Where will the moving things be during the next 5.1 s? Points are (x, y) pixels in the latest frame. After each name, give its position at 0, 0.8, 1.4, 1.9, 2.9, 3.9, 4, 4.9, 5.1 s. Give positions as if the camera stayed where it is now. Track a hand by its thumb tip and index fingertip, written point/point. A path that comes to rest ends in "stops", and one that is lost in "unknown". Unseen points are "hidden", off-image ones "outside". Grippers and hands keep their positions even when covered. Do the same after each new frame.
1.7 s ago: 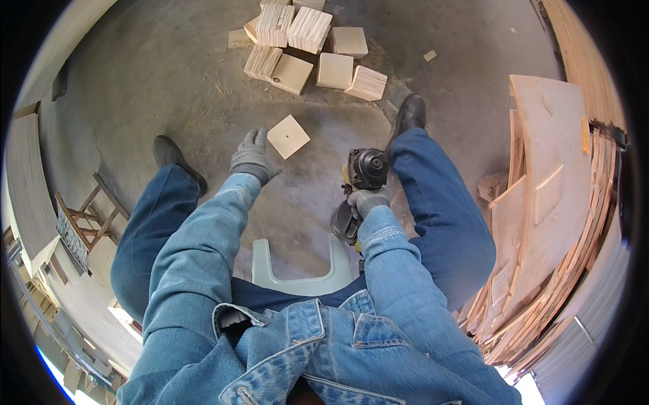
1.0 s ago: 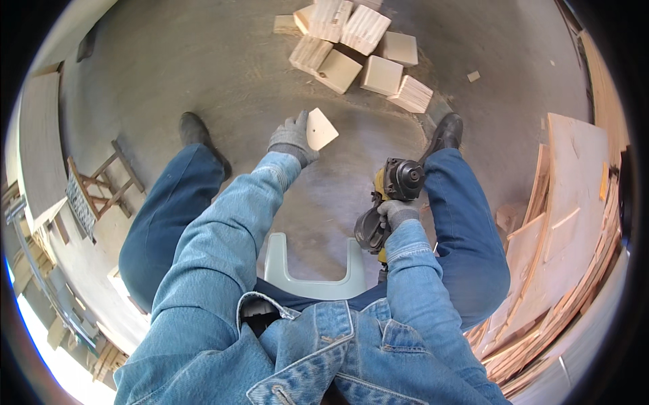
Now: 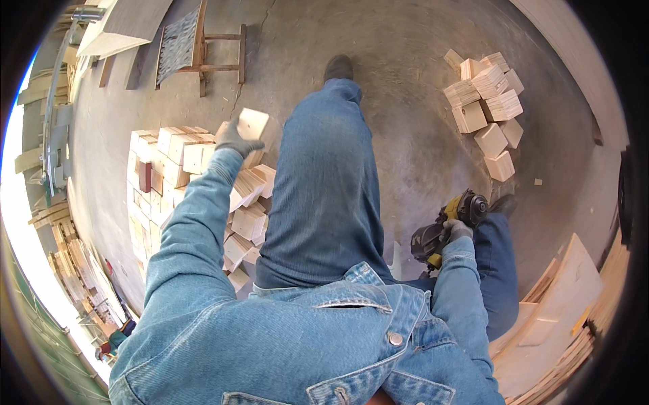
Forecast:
black and yellow nail gun: (454, 220) (453, 220) (448, 212) (447, 208) (446, 210) (454, 215) (456, 215) (461, 216) (469, 210)
square plywood block: (250, 127) (235, 132) hidden hidden hidden hidden hidden hidden hidden
square plywood block: (504, 105) (504, 105) (504, 105) (504, 105) (501, 115) (444, 158) stops
left hand: (259, 143)/(236, 118) (266, 153)/(257, 136) (324, 33)/(322, 8) (462, 85)/(466, 54) (491, 116)/(488, 87) (404, 153)/(399, 142) (415, 142)/(409, 134) (429, 85)/(428, 57) (435, 86)/(437, 58)
right hand: (446, 223)/(447, 224) (443, 225)/(445, 224) (435, 218)/(432, 219) (436, 220)/(437, 220) (435, 222)/(435, 220) (439, 224)/(440, 225) (440, 222)/(441, 224) (449, 221)/(450, 223) (453, 213)/(455, 214)

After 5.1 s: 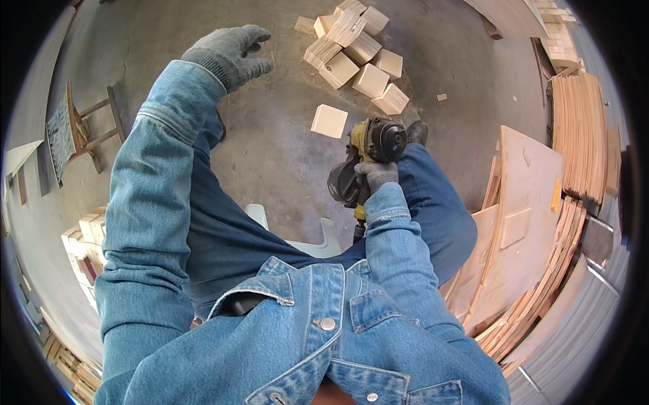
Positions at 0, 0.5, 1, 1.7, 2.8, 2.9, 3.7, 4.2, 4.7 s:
black and yellow nail gun: (371, 156) (357, 144) (368, 144) (367, 175) (365, 170) (363, 169) (360, 165) (358, 160) (356, 161)
left hand: (263, 63)/(259, 35) (259, 66)/(256, 38) (264, 66)/(260, 35) (270, 89)/(270, 65) (293, 105)/(297, 77) (294, 104)/(299, 77) (290, 108)/(297, 80) stops
right hand: (356, 167)/(359, 166) (344, 158)/(347, 156) (352, 155)/(356, 151) (353, 186)/(355, 185) (352, 183)/(353, 183) (351, 182)/(351, 183) (349, 177)/(351, 180) stops

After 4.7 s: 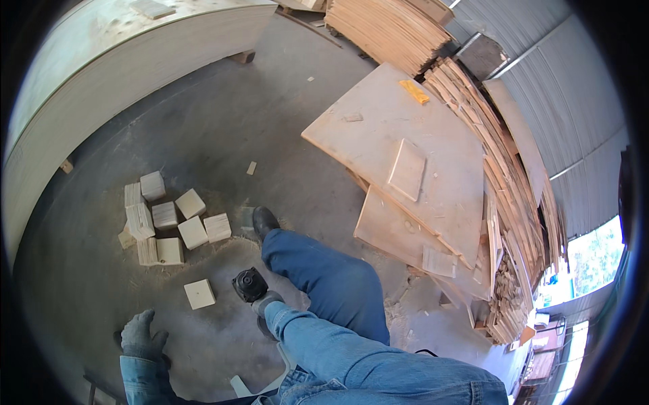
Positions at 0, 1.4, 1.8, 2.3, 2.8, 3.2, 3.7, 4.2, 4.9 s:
black and yellow nail gun: (250, 289) (263, 294) (265, 294) (264, 293) (263, 294) (264, 294) (265, 294) (265, 294) (258, 291)
square plywood block: (200, 295) (200, 295) (200, 293) (200, 293) (191, 297) (181, 298) (198, 297) (206, 301) (200, 301)
left hand: (163, 337)/(148, 313) (212, 308)/(185, 292) (217, 303)/(190, 291) (212, 303)/(188, 291) (202, 307)/(173, 299) (196, 308)/(167, 300) (195, 308)/(191, 310) (205, 311)/(207, 316) (157, 291)/(155, 288)

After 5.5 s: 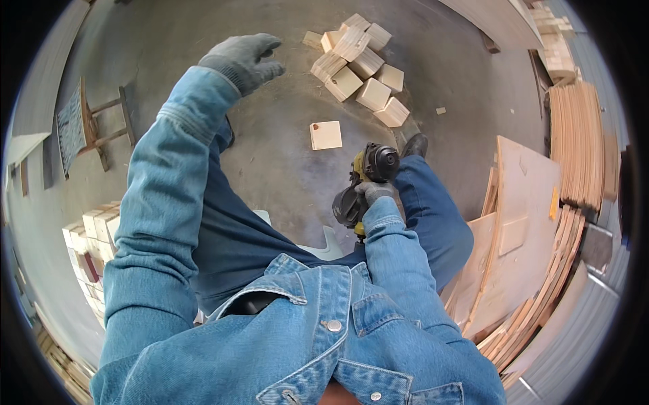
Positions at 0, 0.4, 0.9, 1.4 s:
black and yellow nail gun: (369, 178) (361, 161) (355, 157) (371, 162)
left hand: (269, 68)/(260, 45) (275, 71)/(269, 46) (278, 69)/(271, 42) (281, 71)/(276, 44)
right hand: (356, 187)/(359, 187) (348, 175)/(352, 173) (340, 169)/(343, 166) (355, 173)/(359, 169)

